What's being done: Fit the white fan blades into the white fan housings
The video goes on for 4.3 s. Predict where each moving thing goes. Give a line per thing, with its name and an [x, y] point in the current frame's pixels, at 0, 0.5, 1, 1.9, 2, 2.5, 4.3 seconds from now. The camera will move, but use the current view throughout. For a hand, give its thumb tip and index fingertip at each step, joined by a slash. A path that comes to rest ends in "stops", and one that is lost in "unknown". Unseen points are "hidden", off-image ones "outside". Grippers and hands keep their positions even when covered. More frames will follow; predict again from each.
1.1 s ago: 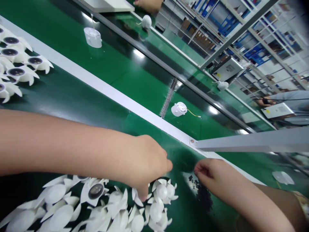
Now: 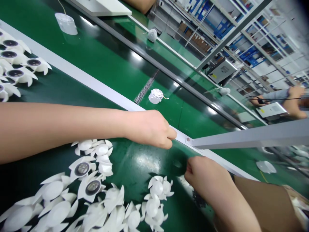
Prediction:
white fan housing with wire: [266, 167] [266, 167] [266, 167] [266, 167] [266, 167] [266, 167] [214, 147]
left hand: [155, 133]/[154, 144] [153, 149]/[154, 152] [157, 147]/[159, 150] [159, 151]/[169, 143] [159, 150]/[169, 143] [158, 150]/[169, 142] [157, 152]/[170, 141]
right hand: [195, 171]/[194, 177] [197, 172]/[198, 181] [198, 172]/[195, 180] [169, 149]/[166, 152] [169, 149]/[167, 152] [169, 149]/[168, 154] [195, 154]/[195, 136]

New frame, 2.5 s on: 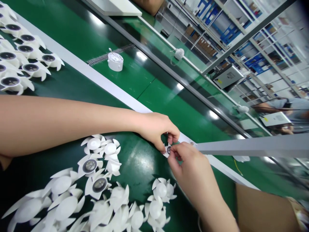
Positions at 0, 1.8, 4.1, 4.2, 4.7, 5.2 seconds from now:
white fan housing with wire: [241, 159] [222, 154] [188, 124] stops
white fan blade: [113, 166] [113, 166] [116, 173] [120, 171] [168, 156] [168, 151]
left hand: [163, 152]/[175, 145] [162, 154]/[176, 144] [114, 162]/[125, 169] [118, 159]/[124, 169] [165, 158]/[166, 165] [162, 164]/[176, 155]
right hand: [174, 152]/[172, 156] [202, 159]/[202, 141] [199, 154]/[193, 152] [199, 166]/[193, 170] [201, 177]/[200, 186] [197, 171]/[195, 177]

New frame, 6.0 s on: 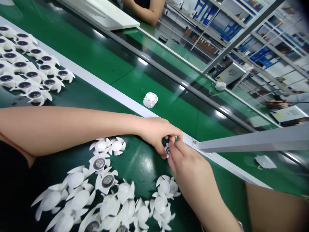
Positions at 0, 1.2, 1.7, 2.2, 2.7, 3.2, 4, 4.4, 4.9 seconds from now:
white fan housing with wire: [265, 162] [265, 162] [282, 155] [193, 146] [172, 149] [175, 145] [176, 145] [191, 141] [198, 141]
left hand: [163, 158]/[178, 146] [164, 158]/[176, 145] [164, 158]/[176, 145] [163, 162]/[179, 143] [174, 154]/[183, 136] [175, 147]/[179, 131] [174, 144]/[175, 130] [187, 124]/[176, 127] [185, 127]/[174, 129]
right hand: [174, 152]/[170, 151] [239, 151]/[242, 158] outside/[282, 143] [221, 150]/[208, 147] [188, 143]/[184, 145] [178, 147]/[181, 147] [178, 145]/[178, 145] [195, 134]/[183, 128] [185, 140]/[188, 128]

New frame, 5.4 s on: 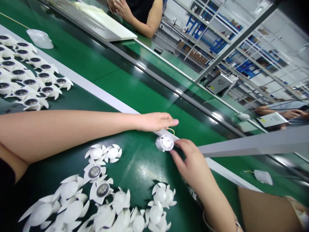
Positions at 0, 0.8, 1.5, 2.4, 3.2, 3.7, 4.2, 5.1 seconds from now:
white fan housing with wire: [165, 142] [80, 60] stops
white fan blade: [160, 193] [160, 193] [164, 172] [164, 151] [166, 152] stops
white fan housing with wire: [263, 177] [263, 177] [263, 177] [263, 177] [263, 177] [263, 177] [263, 177] [187, 131]
left hand: [180, 121]/[172, 125] [160, 176]/[168, 198] [165, 185]/[169, 181] [175, 147]/[164, 145] [163, 162]/[167, 148] [164, 164]/[168, 153] [163, 163]/[167, 152] [163, 162]/[172, 149]
right hand: [174, 151]/[174, 143] [199, 182]/[199, 190] [202, 185]/[199, 190] [197, 172]/[199, 180] [200, 180]/[197, 185] [173, 156]/[173, 160] [169, 157]/[168, 158] [183, 131]/[186, 127]

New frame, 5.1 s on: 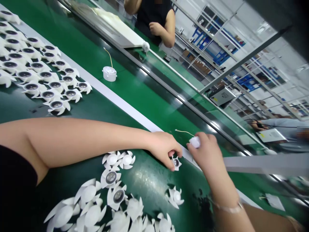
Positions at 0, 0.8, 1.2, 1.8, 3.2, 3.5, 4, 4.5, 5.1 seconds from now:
white fan housing with wire: [195, 142] [186, 159] [188, 160] [185, 160] [126, 85] stops
white fan blade: [175, 197] [175, 197] [175, 197] [175, 197] [177, 166] [170, 161] [170, 166] stops
white fan housing with wire: [274, 202] [274, 202] [274, 202] [274, 202] [274, 202] [274, 202] [274, 202] [274, 202] [213, 150]
left hand: [173, 171]/[180, 158] [182, 160]/[179, 152] [180, 163]/[179, 156] [175, 166]/[176, 156] [180, 163]/[176, 164] [179, 172]/[180, 159] [164, 175]/[173, 163] [163, 176]/[178, 165] [165, 177]/[178, 165]
right hand: [190, 142]/[193, 137] [184, 170]/[179, 167] [179, 171]/[178, 169] [181, 172]/[174, 167] [202, 194]/[202, 202] [197, 185]/[198, 190] [175, 168]/[171, 169] [177, 180]/[171, 177] [204, 159]/[208, 146]

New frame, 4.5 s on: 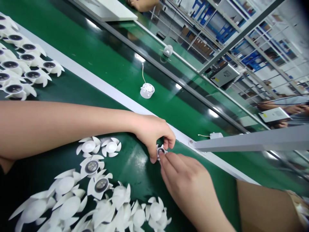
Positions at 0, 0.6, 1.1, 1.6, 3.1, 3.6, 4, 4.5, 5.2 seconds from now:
white fan housing with wire: [216, 136] [210, 133] [219, 134] hidden [182, 115] stops
white fan blade: [111, 147] [111, 147] [111, 147] [111, 147] hidden [142, 145] [147, 147] [153, 150] [159, 150]
left hand: [153, 163]/[171, 150] [155, 163]/[171, 150] [155, 163]/[172, 150] [174, 147]/[177, 141] unknown
right hand: [169, 165]/[162, 163] [202, 142]/[206, 129] [210, 135]/[224, 129] unknown

